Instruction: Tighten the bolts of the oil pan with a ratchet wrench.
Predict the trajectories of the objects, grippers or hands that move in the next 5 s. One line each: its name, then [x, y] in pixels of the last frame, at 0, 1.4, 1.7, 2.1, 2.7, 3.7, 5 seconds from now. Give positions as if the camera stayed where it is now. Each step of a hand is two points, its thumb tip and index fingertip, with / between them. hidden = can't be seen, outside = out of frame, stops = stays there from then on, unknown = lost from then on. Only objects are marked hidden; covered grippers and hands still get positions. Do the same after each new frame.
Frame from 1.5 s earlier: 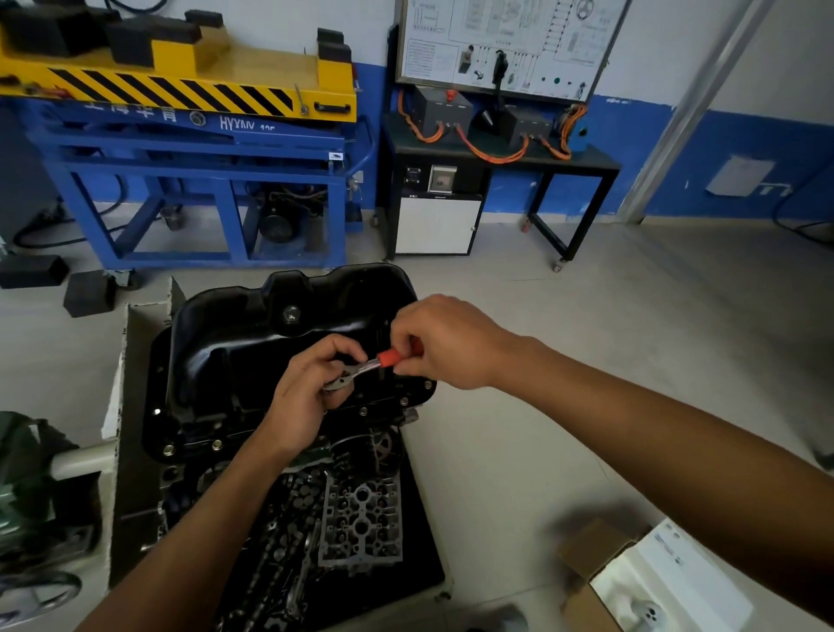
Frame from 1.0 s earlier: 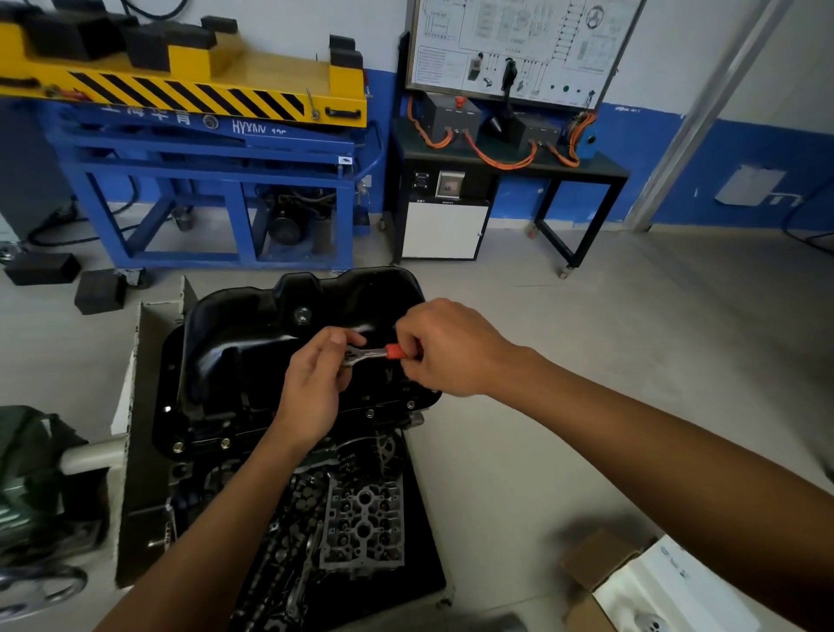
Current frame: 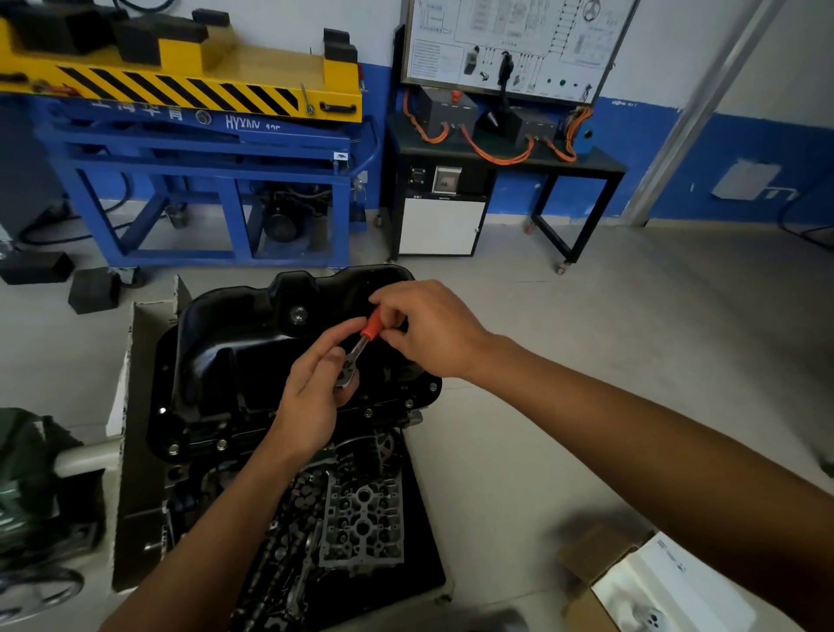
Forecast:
ratchet wrench with red handle: [369, 332] [386, 341] [378, 335] [371, 411] [380, 342] [365, 407] [359, 406]
left hand: [338, 346]/[366, 319] [345, 339]/[372, 327] [347, 335]/[366, 326] [338, 326]/[362, 337] [355, 338]/[374, 319] [339, 327]/[368, 334] [337, 323]/[365, 334]
right hand: [389, 335]/[396, 335] [388, 346]/[390, 343] [378, 343]/[388, 344] [344, 411]/[389, 408] [381, 344]/[397, 340] [331, 410]/[383, 397] [318, 412]/[375, 410]

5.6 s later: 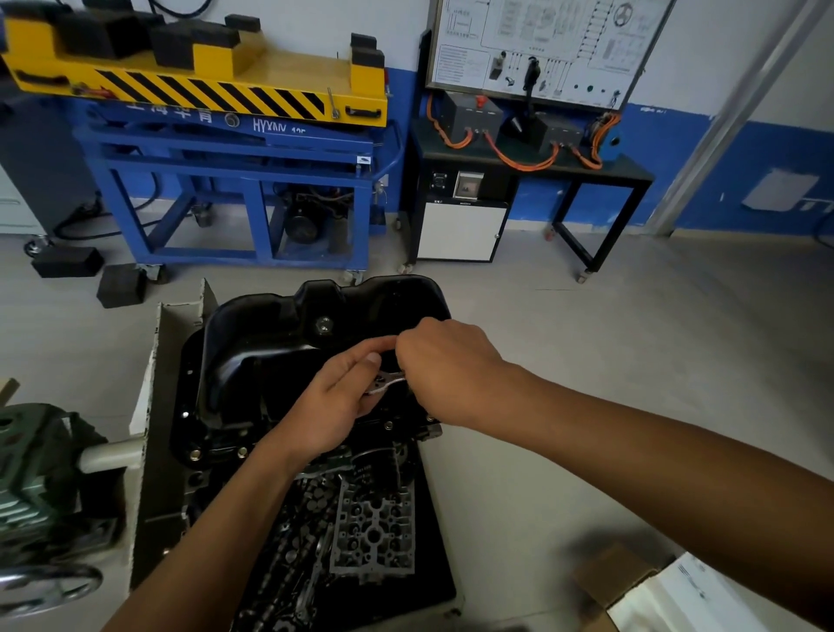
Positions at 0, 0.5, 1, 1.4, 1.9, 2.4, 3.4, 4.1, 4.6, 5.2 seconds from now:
ratchet wrench with red handle: [399, 378] [405, 379] [412, 384] [393, 355] [402, 416] [412, 371] [397, 418] [400, 355] [389, 425] [414, 373]
left hand: [376, 354]/[405, 343] [368, 341]/[386, 340] [365, 345]/[389, 334] [383, 368]/[383, 321] [364, 341]/[392, 349] [362, 355]/[392, 344] [355, 342]/[384, 354] [361, 341]/[382, 335] [363, 334]/[383, 348] [366, 345]/[393, 336]
right hand: [428, 370]/[424, 373] [391, 385]/[419, 390] [405, 395]/[422, 398] [396, 350]/[387, 360] [379, 437]/[430, 429] [411, 380]/[415, 376] [390, 439]/[441, 436] [406, 361]/[406, 351] [373, 449]/[436, 449] [420, 382]/[444, 371]

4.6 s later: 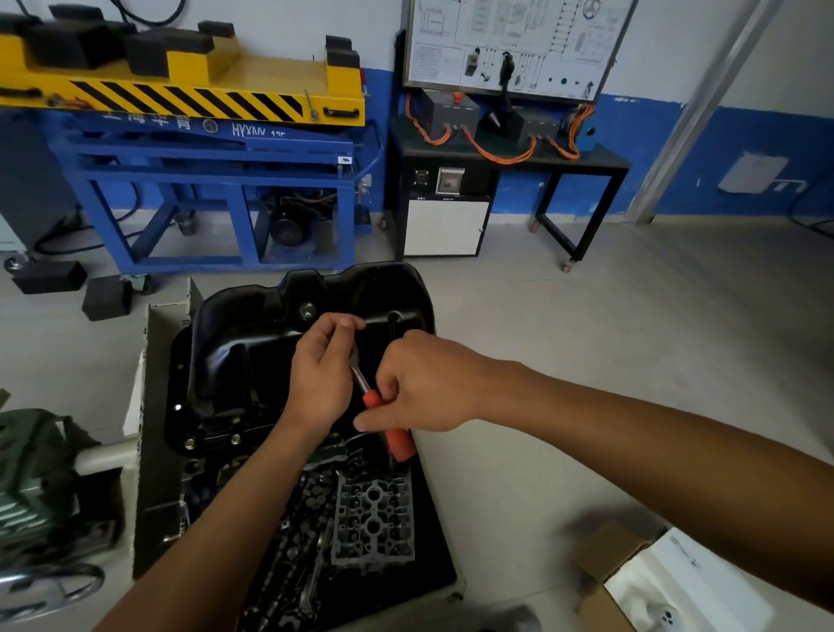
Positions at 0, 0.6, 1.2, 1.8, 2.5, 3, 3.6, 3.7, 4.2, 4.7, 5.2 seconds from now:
ratchet wrench with red handle: [373, 399] [395, 350] [375, 378] [393, 375] [382, 341] [364, 401] [388, 333] [385, 331] [366, 397] [398, 352] [398, 353]
left hand: [345, 316]/[364, 329] [348, 327]/[374, 317] [339, 319]/[356, 330] [344, 326]/[370, 332] [340, 324]/[359, 329] [339, 322]/[359, 335] [364, 332]/[389, 327] [363, 329]/[388, 327] [348, 320]/[372, 337] [354, 328]/[383, 328] [349, 320]/[375, 333]
right hand: [358, 420]/[417, 417] [401, 359]/[423, 346] [362, 397]/[414, 391] [388, 397]/[429, 377] [381, 348]/[399, 345] [338, 423]/[401, 402] [389, 326]/[398, 325] [385, 325]/[395, 323] [332, 414]/[388, 399] [400, 359]/[417, 338] [389, 365]/[425, 357]

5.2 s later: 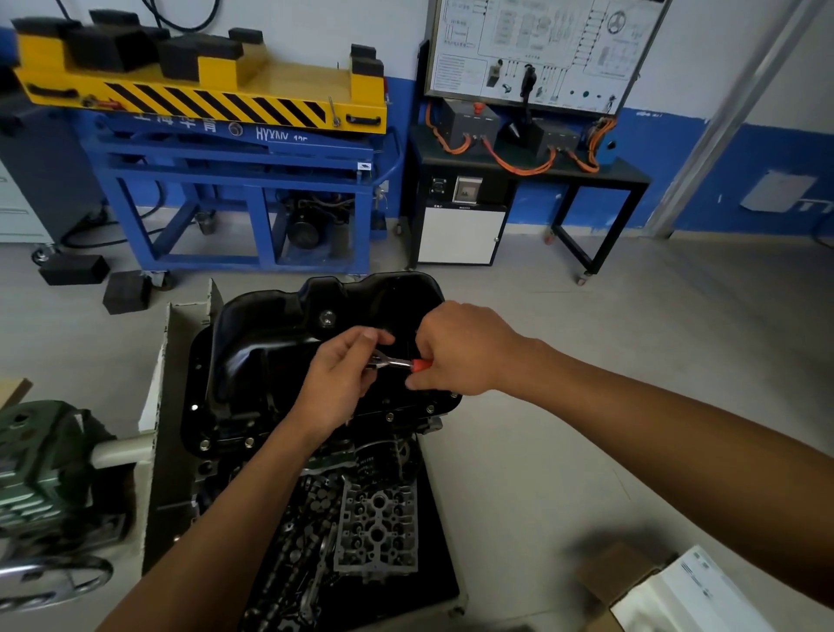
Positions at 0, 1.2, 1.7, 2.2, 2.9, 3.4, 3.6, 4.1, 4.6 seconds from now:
ratchet wrench with red handle: [416, 365] [405, 344] [392, 386] [409, 343] [392, 408] [411, 358] [401, 347] [392, 417] [415, 363]
left hand: [368, 329]/[393, 343] [377, 336]/[399, 339] [346, 325]/[372, 341] [395, 352]/[416, 328] [359, 327]/[384, 340] [384, 348]/[407, 343] [389, 351]/[409, 333] [385, 332]/[401, 353] [384, 345]/[406, 346]
right hand: [407, 377]/[443, 370] [402, 353]/[418, 352] [370, 401]/[415, 397] [402, 351]/[413, 349] [359, 417]/[418, 416] [402, 360]/[423, 362] [392, 347]/[399, 348] [357, 426]/[420, 420] [414, 361]/[430, 363]

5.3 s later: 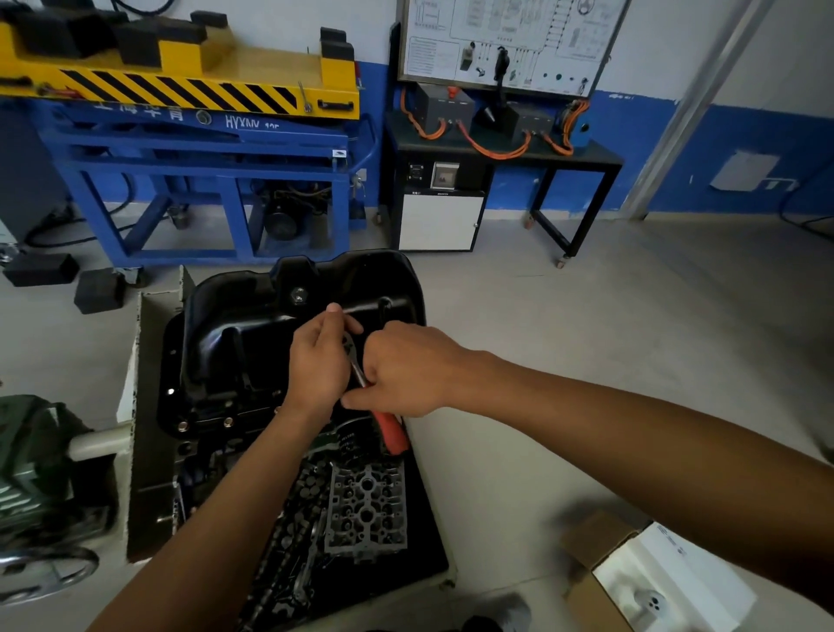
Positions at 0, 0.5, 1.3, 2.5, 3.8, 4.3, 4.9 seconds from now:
ratchet wrench with red handle: [371, 395] [382, 336] [356, 374] [370, 319] [381, 331] [375, 345] [361, 381]
left hand: [330, 302]/[360, 334] [350, 307]/[379, 323] [329, 315]/[347, 326] [334, 308]/[354, 314] [335, 308]/[367, 317] [325, 298]/[350, 319] [327, 305]/[354, 320]
right hand: [340, 395]/[394, 391] [376, 333]/[400, 336] [332, 383]/[383, 392] [372, 322]/[384, 321] [385, 334]/[401, 328] [368, 349]/[403, 348] [339, 398]/[391, 380]

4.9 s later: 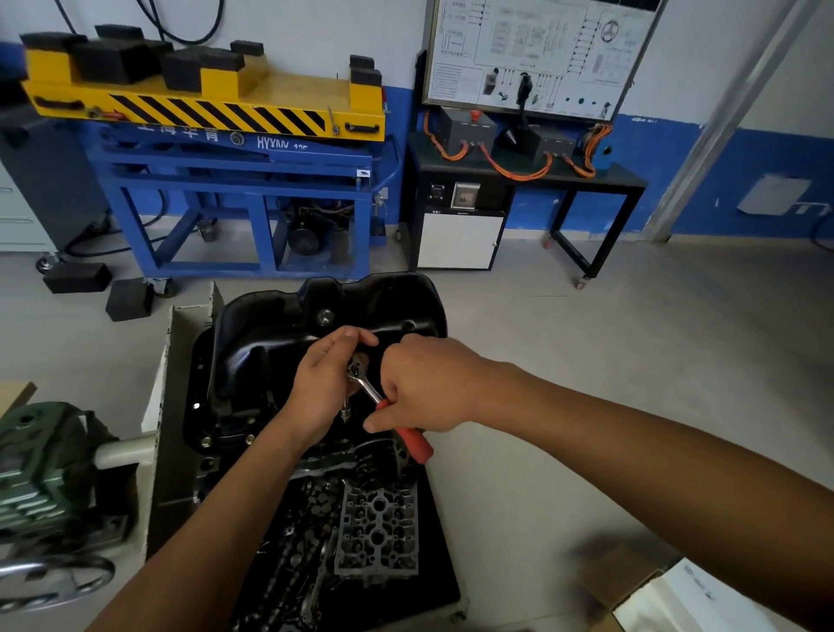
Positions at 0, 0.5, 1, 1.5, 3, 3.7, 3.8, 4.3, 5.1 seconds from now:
ratchet wrench with red handle: [384, 405] [409, 367] [403, 352] [377, 406] [387, 391] [408, 342] [408, 344] [376, 406] [406, 359]
left hand: [353, 328]/[380, 343] [362, 335]/[389, 348] [366, 331]/[387, 346] [354, 330]/[376, 350] [353, 323]/[373, 344] [380, 341]/[399, 344] [369, 335]/[388, 338] [351, 327]/[371, 338] [359, 331]/[381, 342]
right hand: [363, 422]/[415, 407] [402, 378]/[435, 360] [396, 359]/[425, 356] [352, 420]/[405, 414] [365, 407]/[418, 398] [398, 351]/[411, 341] [398, 352]/[416, 347] [350, 420]/[408, 411] [396, 371]/[422, 363]

